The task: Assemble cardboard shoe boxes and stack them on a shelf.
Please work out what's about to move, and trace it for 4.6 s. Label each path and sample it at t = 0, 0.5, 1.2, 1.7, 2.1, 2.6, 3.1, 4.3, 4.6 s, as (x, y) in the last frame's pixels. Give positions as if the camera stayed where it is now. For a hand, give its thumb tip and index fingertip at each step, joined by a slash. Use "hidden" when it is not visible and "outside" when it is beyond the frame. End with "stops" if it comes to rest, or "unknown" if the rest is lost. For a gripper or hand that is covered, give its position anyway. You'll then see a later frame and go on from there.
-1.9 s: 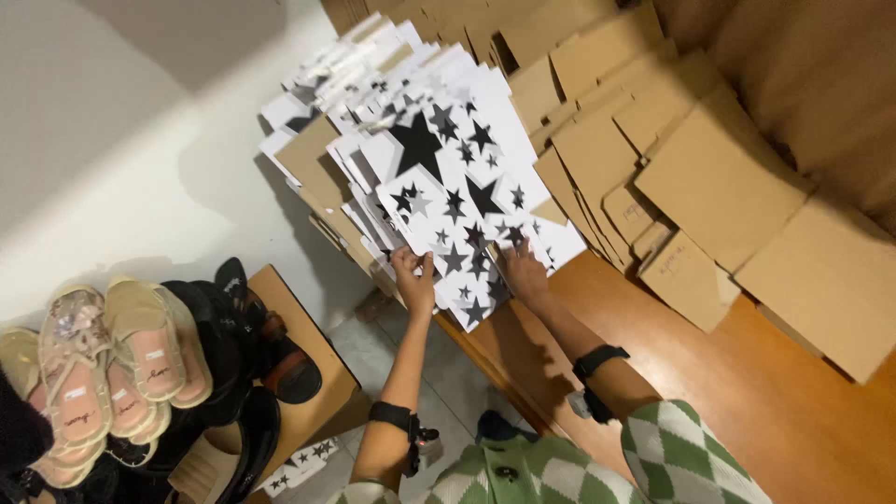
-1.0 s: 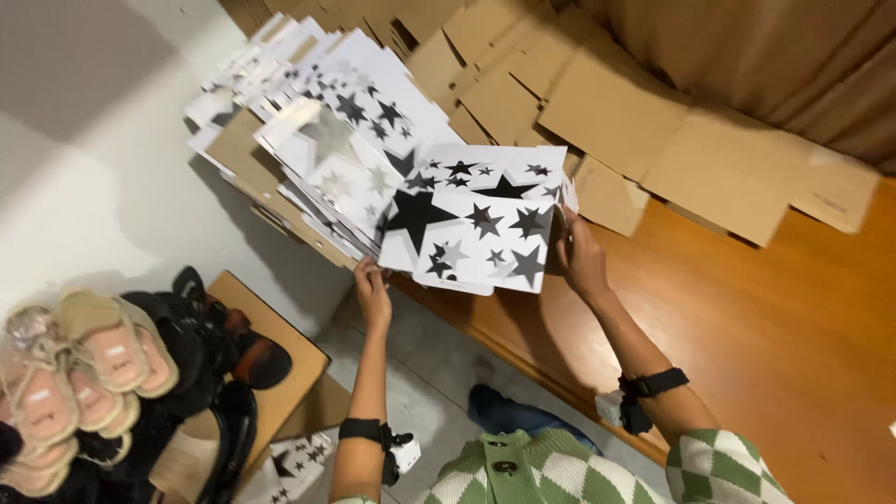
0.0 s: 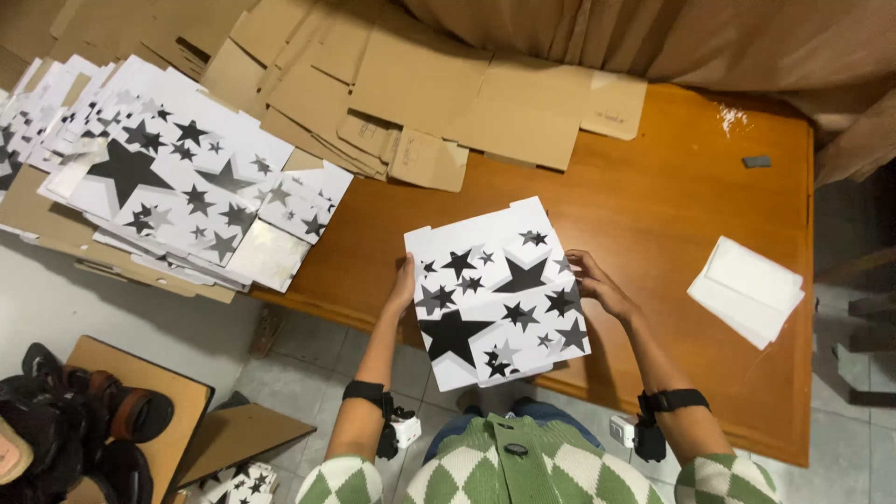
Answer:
white shoe box with black stars: (497, 294) (513, 281) (501, 237) (514, 255) stops
left hand: (409, 253)/(419, 255) (422, 243)/(425, 247) (439, 279)/(421, 240) (449, 309)/(461, 288) (451, 273)/(428, 247) (461, 264)/(426, 233) (424, 269)/(430, 269) (473, 279)/(463, 254) (469, 274)/(460, 251)
right hand: (580, 285)/(566, 255) (560, 220)/(553, 210) (557, 259)/(564, 221) (584, 282)/(579, 237) (587, 237)/(580, 226) (539, 223)/(527, 193) (551, 271)/(542, 235) (536, 265)/(541, 245) (535, 266)/(540, 246)

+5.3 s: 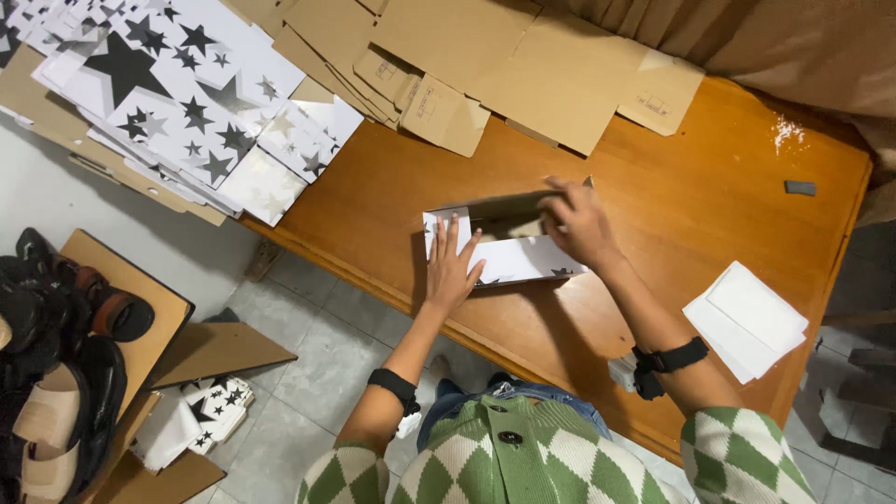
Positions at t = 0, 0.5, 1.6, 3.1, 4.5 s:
white shoe box with black stars: (507, 241) (503, 236) (499, 237) (494, 241) (475, 230)
left hand: (484, 261)/(477, 229) (508, 254)/(491, 244) (444, 236)/(420, 208) (458, 237)/(426, 206) (420, 286)/(410, 257)
right hand: (542, 221)/(540, 211) (568, 222)/(564, 199) (568, 217)/(561, 205) (525, 238)/(552, 186) (542, 272)/(539, 226)

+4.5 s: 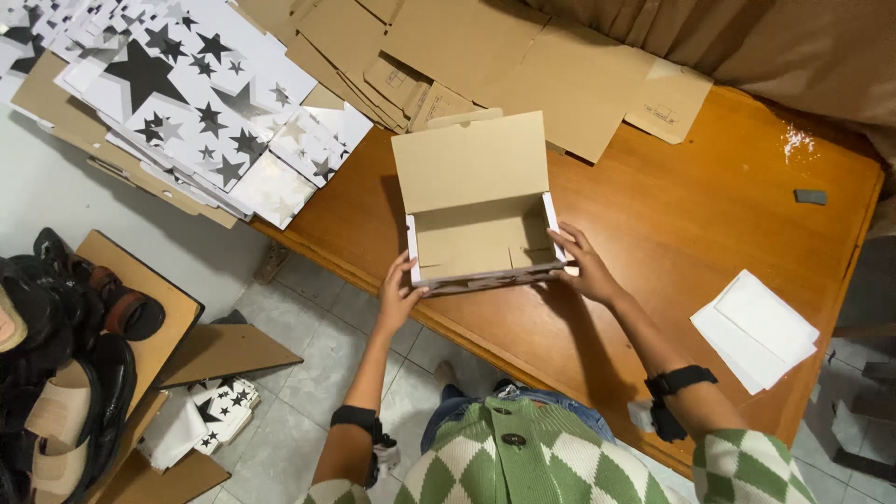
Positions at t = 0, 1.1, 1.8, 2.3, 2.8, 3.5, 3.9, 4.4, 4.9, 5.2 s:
left hand: (427, 285)/(418, 256) (424, 265)/(419, 262) (424, 259)/(420, 258) (430, 255)/(405, 229) (455, 269)/(422, 232) (455, 262)/(423, 226) (467, 266)/(457, 228) (468, 268)/(466, 227) stops
right hand: (549, 275)/(547, 229) (550, 240)/(546, 234) (562, 144)/(549, 137) (535, 255)/(535, 230) (519, 262)/(525, 231) (520, 256)/(524, 232) (516, 257)/(503, 240) (513, 260)/(498, 243) (489, 269)/(487, 258) (488, 266)/(488, 258)

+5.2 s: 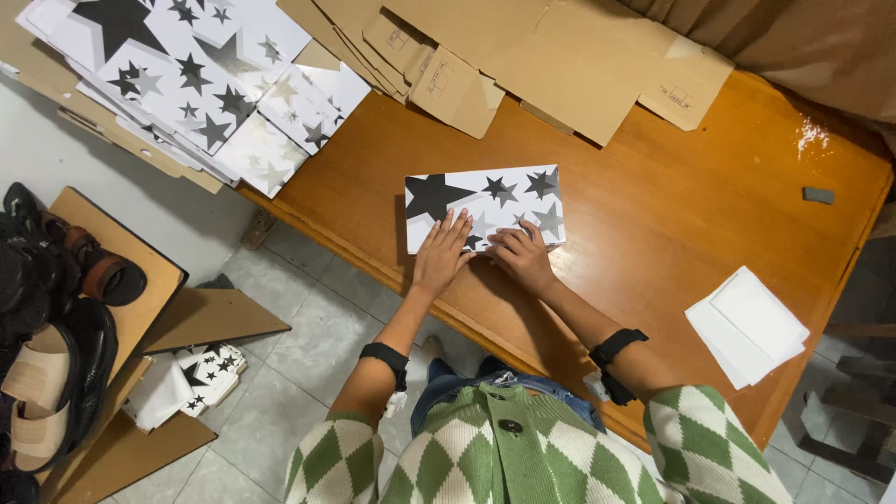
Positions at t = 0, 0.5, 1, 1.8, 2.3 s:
white shoe box with black stars: (484, 210) (470, 204) (427, 206) (321, 260) outside
left hand: (476, 256)/(470, 217) (454, 244)/(462, 219) (402, 242)/(388, 208) (366, 329)/(301, 309) outside
right hand: (490, 257)/(492, 250) (515, 208)/(516, 180) (513, 227)/(498, 215) (393, 310)/(354, 256) (96, 466)/outside

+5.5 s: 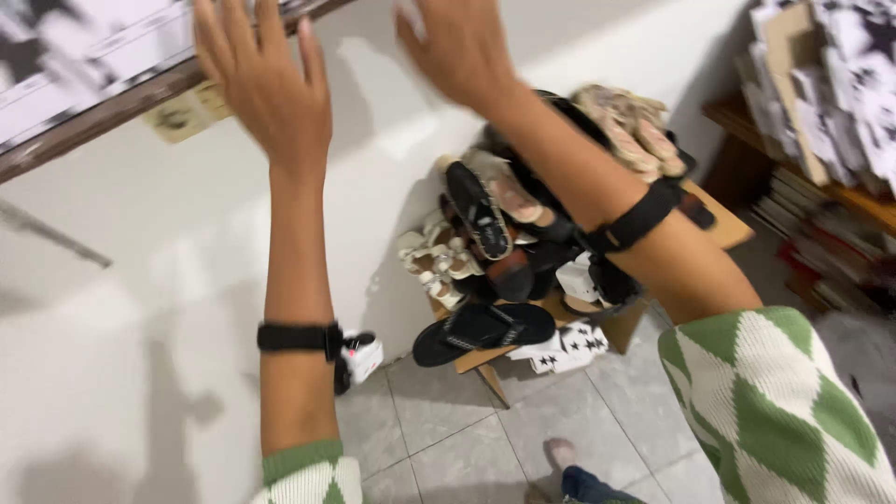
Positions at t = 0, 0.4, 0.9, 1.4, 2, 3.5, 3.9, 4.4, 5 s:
white shoe box with black stars: outside outside outside outside (832, 96) outside outside outside outside
left hand: (304, 25)/outside (474, 222)/(471, 206) (641, 296)/(645, 288) (741, 235)/(744, 212) (742, 156)/(717, 138) (812, 172)/(809, 160) outside outside outside

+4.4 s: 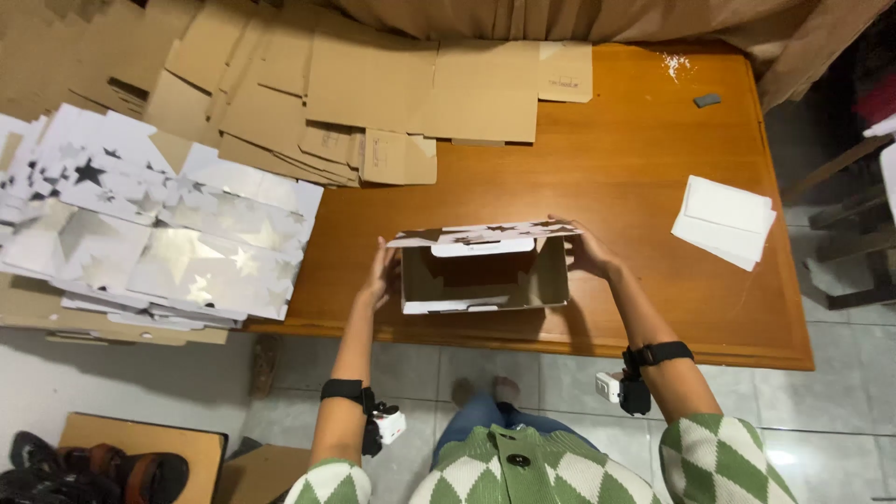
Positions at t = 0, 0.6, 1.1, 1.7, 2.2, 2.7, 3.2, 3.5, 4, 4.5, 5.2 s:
white shoe box with black stars: (484, 267) (484, 242) (496, 260) (488, 232) (490, 236) (465, 259) (434, 274) (448, 230) (475, 159) (473, 148) (469, 171)
left hand: (379, 242)/(396, 243) (385, 223)/(405, 228) (401, 224)/(408, 221) (402, 234)/(403, 240) (413, 271)/(411, 276) (400, 304)/(417, 281) (436, 292)/(390, 236) (420, 246)/(385, 203) (399, 208)/(382, 187) (399, 208)/(385, 189) (400, 212)/(382, 196)
right hand: (568, 220)/(549, 217) (549, 194)/(541, 206) (548, 205)/(538, 212) (544, 211)/(541, 208) (540, 251)/(538, 245) (561, 278)/(529, 268) (511, 272)/(515, 256) (507, 237)/(523, 199) (503, 197)/(507, 143) (517, 187)/(511, 149) (506, 209)/(498, 189)

